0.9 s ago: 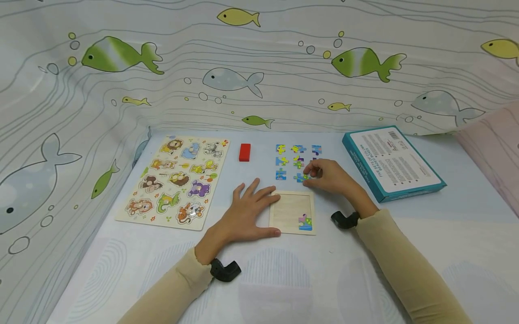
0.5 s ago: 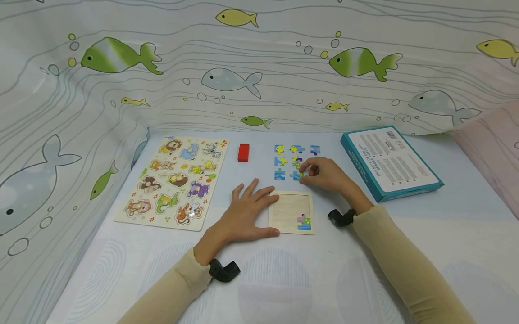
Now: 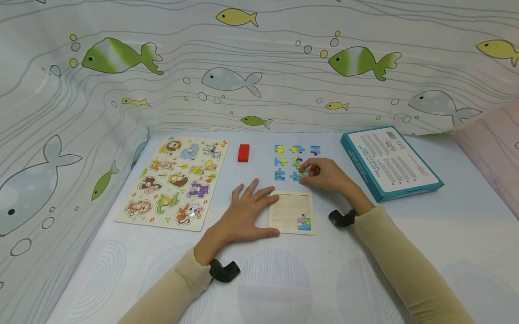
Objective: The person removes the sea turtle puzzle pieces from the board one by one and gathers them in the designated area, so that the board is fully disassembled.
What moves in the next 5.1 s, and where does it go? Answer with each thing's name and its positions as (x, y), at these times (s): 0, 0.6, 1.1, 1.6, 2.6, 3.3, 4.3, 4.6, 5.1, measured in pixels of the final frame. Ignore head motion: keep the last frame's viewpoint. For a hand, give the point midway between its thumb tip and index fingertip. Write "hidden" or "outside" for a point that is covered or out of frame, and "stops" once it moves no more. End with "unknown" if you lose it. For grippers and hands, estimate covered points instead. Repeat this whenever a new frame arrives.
pink, green and blue jigsaw piece: (304, 222) (304, 222) (304, 222) (304, 222) (304, 222) (304, 222) (308, 202) (319, 186) (323, 183)
right hand: (297, 177) (300, 193) (297, 211) (297, 224) (300, 225) (300, 225) (301, 202) (312, 186) (317, 182)

